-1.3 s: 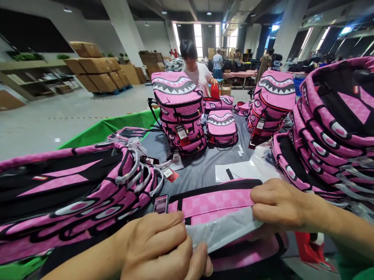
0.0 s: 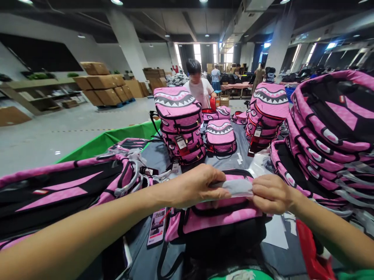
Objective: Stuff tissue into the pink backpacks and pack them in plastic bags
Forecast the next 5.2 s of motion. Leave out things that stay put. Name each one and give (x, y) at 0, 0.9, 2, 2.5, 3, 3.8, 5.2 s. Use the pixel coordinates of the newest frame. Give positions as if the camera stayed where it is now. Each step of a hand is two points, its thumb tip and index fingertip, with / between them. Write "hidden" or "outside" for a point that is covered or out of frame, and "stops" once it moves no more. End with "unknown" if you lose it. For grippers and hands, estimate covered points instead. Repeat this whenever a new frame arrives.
pink and black backpack: (219, 220) (205, 227) hidden hidden (206, 221) (203, 228) (188, 208)
long white tissue strip: (235, 187) (193, 207) hidden hidden (205, 185) (206, 189) (177, 170)
left hand: (235, 198)/(216, 199) (216, 156)/(225, 192) unknown
right hand: (256, 202)/(256, 204) (218, 177)/(210, 175) (329, 259)/(331, 275) (320, 263)/(313, 273) (237, 164)/(242, 175) (212, 173)/(221, 179) (202, 216)/(201, 185)

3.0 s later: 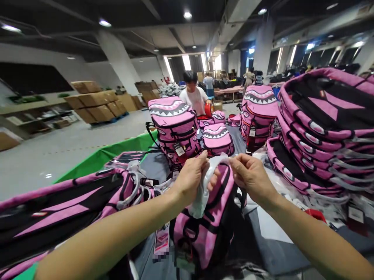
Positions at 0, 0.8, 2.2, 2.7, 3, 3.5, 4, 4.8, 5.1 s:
pink and black backpack: (210, 218) (207, 225) (192, 210) (200, 184) (196, 186) stops
long white tissue strip: (206, 183) (206, 186) (177, 173) (182, 157) stops
white tissue sheet: (273, 226) (273, 226) (273, 226) (278, 213) (273, 215) (273, 213) (260, 219) (212, 251) (178, 244)
left hand: (217, 148)/(219, 170) (222, 163)/(218, 173) (186, 181)/(178, 164) (196, 176)/(184, 153) (210, 236)/(215, 221) (263, 241)/(260, 211) (245, 228)/(249, 223) (164, 198)/(162, 204) (194, 211)/(187, 217)
right hand: (231, 158)/(238, 169) (211, 172)/(220, 177) (206, 217)/(202, 187) (261, 220)/(263, 220) (272, 224)/(275, 230) (268, 217)/(270, 220) (262, 212)/(260, 216) (216, 229)/(221, 233) (200, 187)/(205, 188)

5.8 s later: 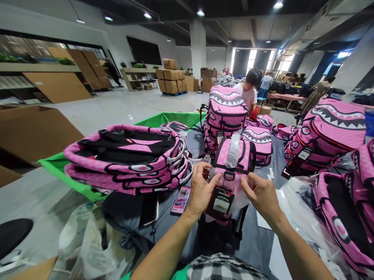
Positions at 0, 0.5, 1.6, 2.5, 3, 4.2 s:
white tissue sheet: (234, 194) (236, 195) (233, 193) (219, 180) (223, 181) (245, 200)
left hand: (219, 173)/(212, 169) (218, 173)/(214, 177) (215, 161)/(211, 170) (217, 171)/(215, 178) (216, 175)/(221, 177) (239, 175)/(233, 181)
right hand: (242, 177)/(251, 191) (241, 179)/(252, 192) (236, 166)/(245, 175) (224, 164)/(216, 164) (228, 168)/(222, 171) (235, 173)/(235, 178)

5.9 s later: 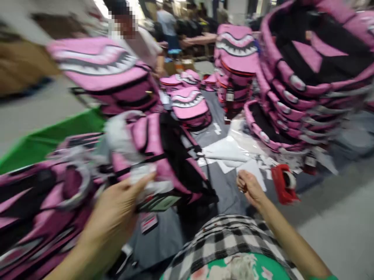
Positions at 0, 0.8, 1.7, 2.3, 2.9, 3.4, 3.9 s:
pink and black backpack: hidden (142, 169) (149, 176) (146, 171) (146, 171) (169, 174) (184, 177)
long white tissue strip: (119, 134) (119, 134) (119, 134) (119, 134) (119, 134) (119, 134) (207, 213)
white tissue sheet: hidden (125, 190) (140, 195) (124, 197) (175, 192) (165, 194) hidden
right hand: (237, 172)/(240, 181) (143, 166)/(157, 170) (154, 175)/(153, 174) (144, 199)/(163, 206) (208, 218)/(219, 220) unknown

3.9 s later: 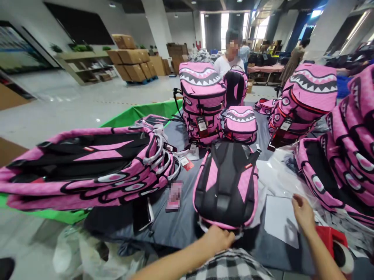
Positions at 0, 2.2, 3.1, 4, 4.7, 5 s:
pink and black backpack: (227, 185) (228, 181) (229, 166) (232, 166) (225, 167) (225, 177)
left hand: (228, 242)/(230, 242) (220, 147)/(218, 147) (252, 153)/(254, 153) (258, 156)/(259, 159) (246, 201)/(249, 202) (218, 150)/(216, 155)

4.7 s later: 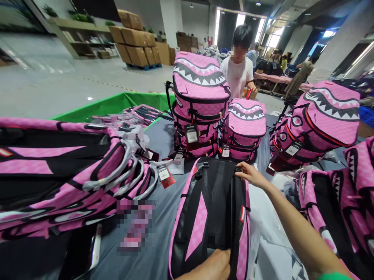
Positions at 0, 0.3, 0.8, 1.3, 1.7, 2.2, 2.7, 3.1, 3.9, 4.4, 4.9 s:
pink and black backpack: (212, 218) (213, 212) (212, 214) (212, 218) (213, 216) (214, 217) (214, 210) (216, 214) (217, 215) (222, 202) (217, 217)
left hand: (235, 267)/(239, 269) (208, 176)/(205, 182) (212, 168)/(212, 164) (211, 179)/(211, 176) (220, 191)/(215, 178) (213, 187)/(214, 177) (217, 243)/(216, 245) (215, 233)/(217, 231) (211, 221)/(210, 204) (216, 181)/(212, 167) (221, 206)/(222, 190)
right hand: (235, 172)/(236, 169) (228, 171)/(232, 161) (229, 178)/(231, 169) (225, 181)/(228, 178) (223, 173)/(229, 173) (214, 215)/(215, 199) (218, 208)/(216, 196) (203, 279)/(200, 278) (213, 237)/(207, 233) (219, 181)/(224, 171) (221, 182)/(224, 172)

